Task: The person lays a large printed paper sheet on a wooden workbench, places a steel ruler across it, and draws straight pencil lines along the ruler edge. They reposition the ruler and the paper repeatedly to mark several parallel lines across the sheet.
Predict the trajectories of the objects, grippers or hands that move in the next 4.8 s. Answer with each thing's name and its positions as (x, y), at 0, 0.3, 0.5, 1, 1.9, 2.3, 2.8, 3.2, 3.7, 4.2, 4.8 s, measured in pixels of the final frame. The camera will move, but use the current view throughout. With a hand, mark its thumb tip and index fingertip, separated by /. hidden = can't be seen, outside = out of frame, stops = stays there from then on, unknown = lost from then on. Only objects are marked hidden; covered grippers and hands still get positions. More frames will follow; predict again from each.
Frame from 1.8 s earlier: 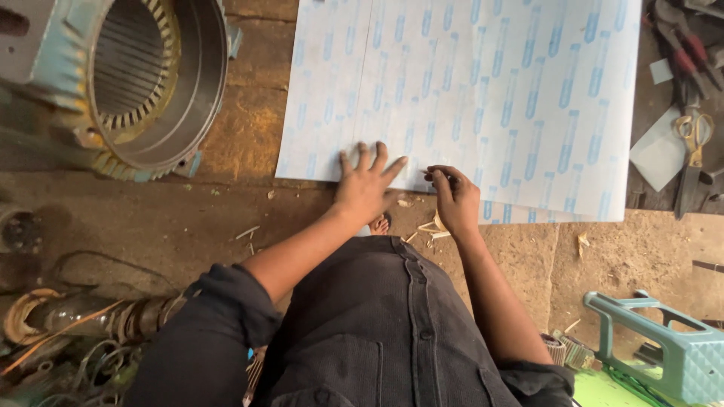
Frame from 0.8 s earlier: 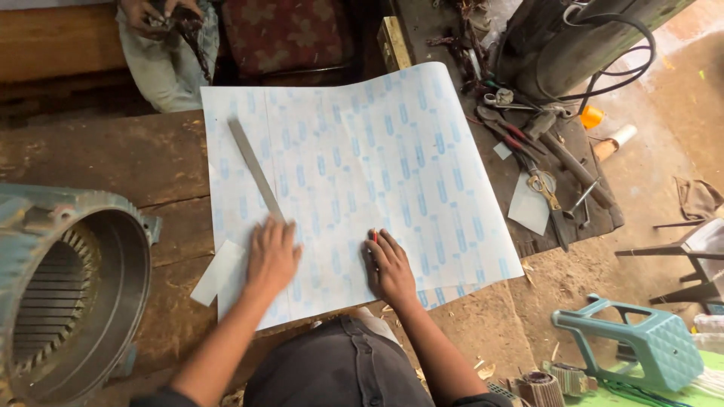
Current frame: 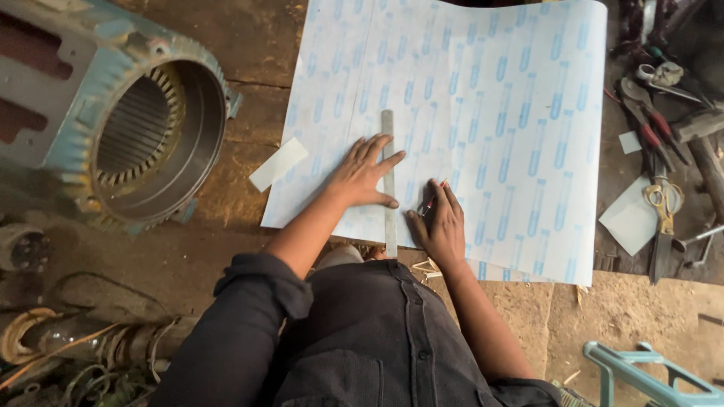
steel ruler: (389, 184) (397, 170) stops
red pencil: (434, 196) (428, 200) (427, 204) (427, 205) (427, 204) (428, 204) (427, 204) (427, 204) (426, 205) (427, 204) (434, 219)
left hand: (395, 211)/(401, 151) (406, 194)/(410, 127) (404, 197)/(407, 136) (392, 207)/(407, 136) (391, 208)/(403, 136) stops
right hand: (409, 212)/(436, 181) (393, 235)/(432, 185) (389, 244)/(432, 191) (388, 246)/(432, 192) (388, 246)/(432, 192) (390, 245)/(431, 192) (389, 245)/(431, 192) (388, 245)/(431, 193) (386, 245)/(430, 192) (387, 244)/(430, 191) (431, 218)/(426, 207)

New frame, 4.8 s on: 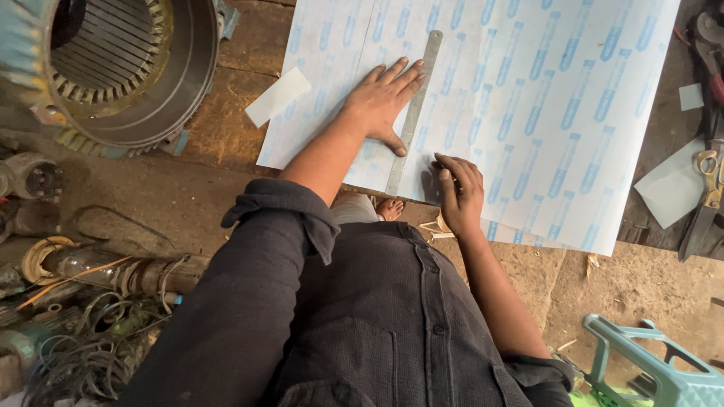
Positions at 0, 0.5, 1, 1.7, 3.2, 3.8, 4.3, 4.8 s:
steel ruler: (413, 112) (413, 112) (412, 112) (412, 110) (428, 15) (428, 13) (427, 19) (428, 19)
red pencil: (446, 171) (442, 169) (418, 176) (439, 99) (415, 124) stops
left hand: (398, 161)/(419, 75) (397, 161)/(417, 74) (396, 160)/(421, 74) (396, 162)/(422, 81) (412, 81)/outside (410, 85)/outside stops
right hand: (443, 169)/(438, 157) (439, 171)/(436, 158) (411, 178)/(412, 167) (433, 92)/(434, 72) (416, 146)/(405, 111) (412, 143)/(404, 115) stops

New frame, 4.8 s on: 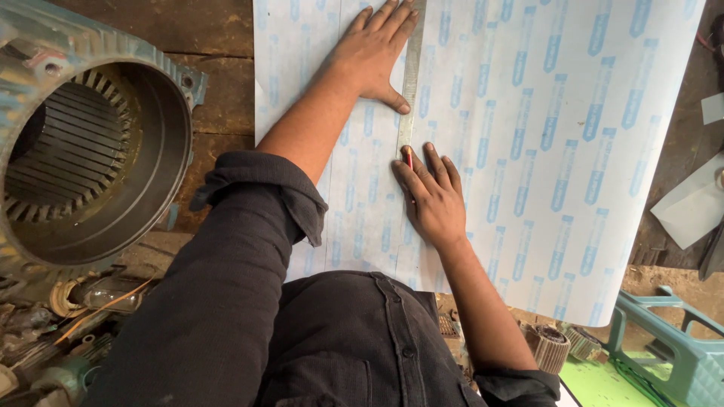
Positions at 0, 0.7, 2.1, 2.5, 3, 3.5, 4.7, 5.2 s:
steel ruler: (414, 59) (410, 58) (327, 15) stops
red pencil: (411, 167) (431, 152) (437, 166) (418, 193) (414, 209) (413, 210) (508, 30) (510, 25)
small white rectangular template strip: hidden hidden (273, 142) (397, 152) (448, 22) (450, 20) (445, 27) (446, 25)
left hand: (400, 114)/(411, 12) (403, 117)/(416, 13) (293, 182)/(270, 150) (396, 186)/(394, 153) (453, 62)/(444, 20) (452, 61)/(441, 23) (459, 66)/(483, 8) (461, 63)/(483, 6)
right hand: (409, 185)/(399, 161) (423, 145)/(417, 130) (438, 182)/(435, 152) (416, 208)/(415, 183) (417, 224)/(408, 197) (412, 223)/(407, 198) (502, 23)/(495, 20) (506, 9)/(498, 10)

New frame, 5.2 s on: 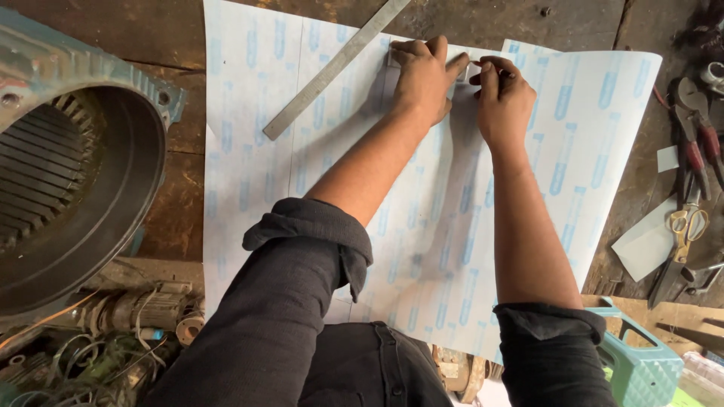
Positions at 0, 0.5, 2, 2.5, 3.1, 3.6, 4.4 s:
red pencil: (492, 70) (467, 208) (450, 200) (470, 193) (478, 152) (447, 244) (446, 209)
small white rectangular template strip: (430, 59) (414, 124) (414, 136) (416, 140) (416, 137) (341, 55) (367, 237)
left hand: (443, 96)/(466, 46) (410, 147)/(429, 109) (418, 165)/(416, 129) (421, 165)/(429, 129) (419, 162)/(450, 125) (366, 81)/(367, 38) (383, 256)/(397, 226)
right hand: (489, 55)/(481, 54) (460, 195)/(456, 184) (452, 203)/(444, 189) (465, 189)/(462, 174) (471, 146)/(466, 141) (440, 239)/(439, 225) (440, 211)/(441, 193)

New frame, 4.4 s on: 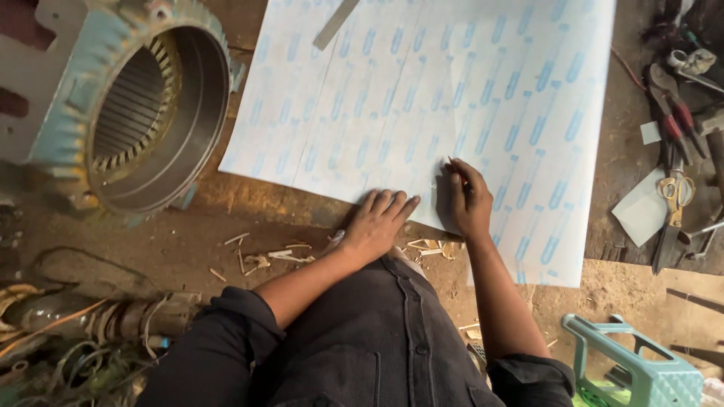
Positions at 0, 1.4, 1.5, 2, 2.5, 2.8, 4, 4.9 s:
steel ruler: (350, 5) (350, 5) (350, 5) (350, 5) (350, 5) (350, 5) (350, 5) (406, 178)
red pencil: (462, 176) (466, 194) (466, 194) (465, 192) (467, 199) (452, 222) (456, 217) (464, 203)
small white rectangular template strip: (390, 206) (400, 203) (400, 202) (403, 206) (397, 200) (402, 207) (301, 139) (319, 129)
left hand: (405, 224)/(417, 195) (405, 232)/(416, 203) (406, 231)/(416, 201) (407, 235)/(416, 204) (407, 235)/(416, 202) (404, 238)/(423, 202) (353, 131)/(338, 99) (402, 176)/(396, 132)
right hand: (456, 177)/(457, 164) (461, 190)/(462, 177) (461, 191)/(461, 179) (461, 192)/(461, 179) (461, 194)/(460, 184) (447, 220)/(445, 211) (452, 212)/(448, 202) (436, 216)/(460, 195)

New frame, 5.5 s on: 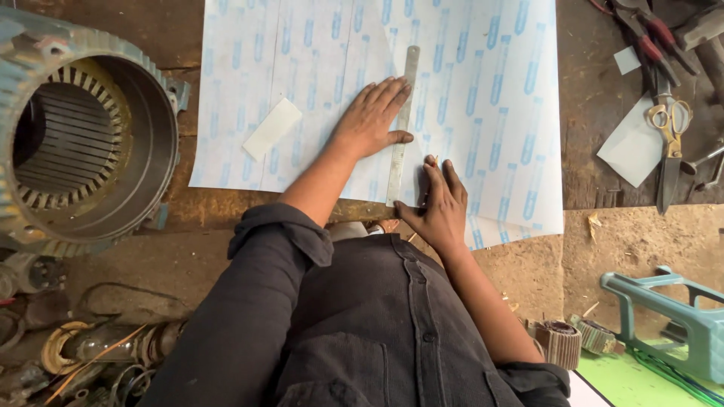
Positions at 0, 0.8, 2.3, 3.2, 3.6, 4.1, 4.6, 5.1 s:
large white paper sheet with blue print: (379, 70) (379, 70) (379, 70) (379, 70) (379, 70) (379, 70) (373, 79) (369, 101)
steel ruler: (402, 127) (406, 130) (394, 134) (384, 127) (383, 115) (383, 110) (381, 107) (377, 2)
red pencil: (432, 170) (429, 169) (430, 172) (416, 216) (423, 146) (432, 103) (419, 108) (404, 139)
left hand: (415, 142)/(409, 84) (392, 157)/(402, 85) (391, 168)/(403, 83) (392, 171)/(405, 83) (388, 171)/(406, 86) (386, 172)/(407, 88) (381, 166)/(387, 84) (381, 98)/(386, 11)
right hand: (400, 205)/(430, 165) (400, 204)/(428, 166) (394, 205)/(428, 165) (405, 214)/(403, 206) (414, 141)/(413, 130) (416, 95)/(416, 93) (412, 123)/(412, 101) (403, 156)/(393, 132)

